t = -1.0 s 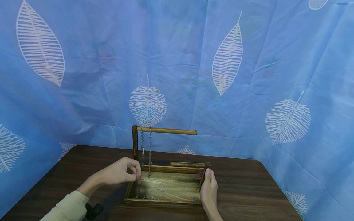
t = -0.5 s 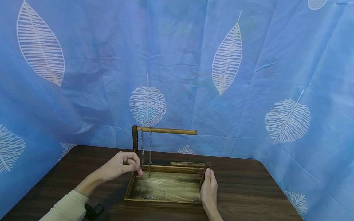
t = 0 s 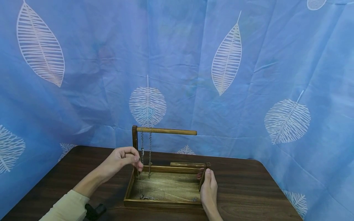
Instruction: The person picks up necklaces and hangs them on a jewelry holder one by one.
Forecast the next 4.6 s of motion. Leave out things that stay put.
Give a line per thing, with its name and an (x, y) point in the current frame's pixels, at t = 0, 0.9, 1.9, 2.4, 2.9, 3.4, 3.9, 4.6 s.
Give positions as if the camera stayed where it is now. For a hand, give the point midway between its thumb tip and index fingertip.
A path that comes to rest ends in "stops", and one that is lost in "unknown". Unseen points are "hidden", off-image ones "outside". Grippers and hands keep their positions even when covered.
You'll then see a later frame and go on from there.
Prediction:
thin silver necklace with small pendant: (138, 182) (138, 176) (137, 168) (137, 166) (146, 163) (151, 162) (159, 160) (168, 159)
left hand: (144, 159) (149, 148) (150, 138) (149, 136) (153, 134) (161, 132) (169, 132) (179, 133)

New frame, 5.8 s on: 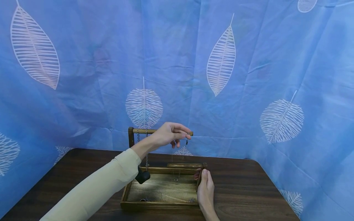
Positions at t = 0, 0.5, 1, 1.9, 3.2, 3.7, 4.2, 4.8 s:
thin silver necklace with small pendant: (180, 160) (186, 159) (189, 158) (188, 150) (176, 150) (163, 150) (157, 150) (154, 152)
left hand: (192, 134) (199, 134) (203, 132) (202, 125) (184, 122) (172, 120) (165, 120) (162, 122)

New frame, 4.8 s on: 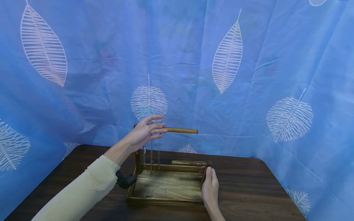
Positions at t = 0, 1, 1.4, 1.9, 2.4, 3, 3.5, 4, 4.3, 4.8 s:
left hand: (167, 119) (167, 141) (165, 153) (163, 175) (162, 188) (162, 189) (161, 190) (164, 191) (162, 191) (161, 187)

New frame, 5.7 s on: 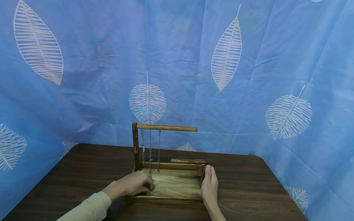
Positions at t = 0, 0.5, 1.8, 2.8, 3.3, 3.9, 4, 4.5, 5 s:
thin silver necklace with ring pendant: (152, 193) (151, 193) (149, 188) (148, 181) (149, 173) (150, 162) (149, 160) (146, 155) (148, 154)
left hand: (156, 193) (155, 192) (155, 179) (156, 159) (155, 147) (154, 134) (154, 131) (152, 128) (153, 126)

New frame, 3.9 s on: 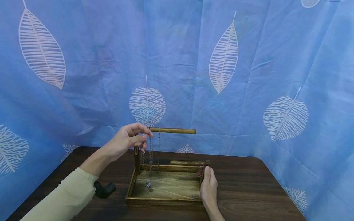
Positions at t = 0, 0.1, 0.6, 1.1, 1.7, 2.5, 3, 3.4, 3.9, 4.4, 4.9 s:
thin silver necklace with ring pendant: (149, 163) (149, 161) (146, 156) (147, 155) (148, 152) (158, 153) (170, 153) (181, 154) (189, 155) (194, 154) (198, 149)
left hand: (153, 135) (153, 133) (152, 129) (152, 128) (154, 126) (165, 126) (181, 128) (190, 128) (200, 128) (208, 126) (209, 124)

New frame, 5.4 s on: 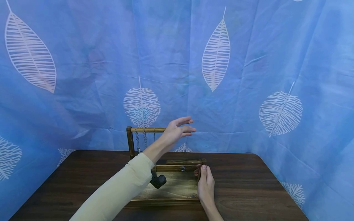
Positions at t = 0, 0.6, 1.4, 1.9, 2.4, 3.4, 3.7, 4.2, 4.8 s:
thin silver necklace with ring pendant: (185, 147) (175, 147) (165, 152) stops
left hand: (196, 122) (183, 121) (172, 126) (173, 136) (173, 151) (173, 180) (183, 190) (191, 199) (194, 202)

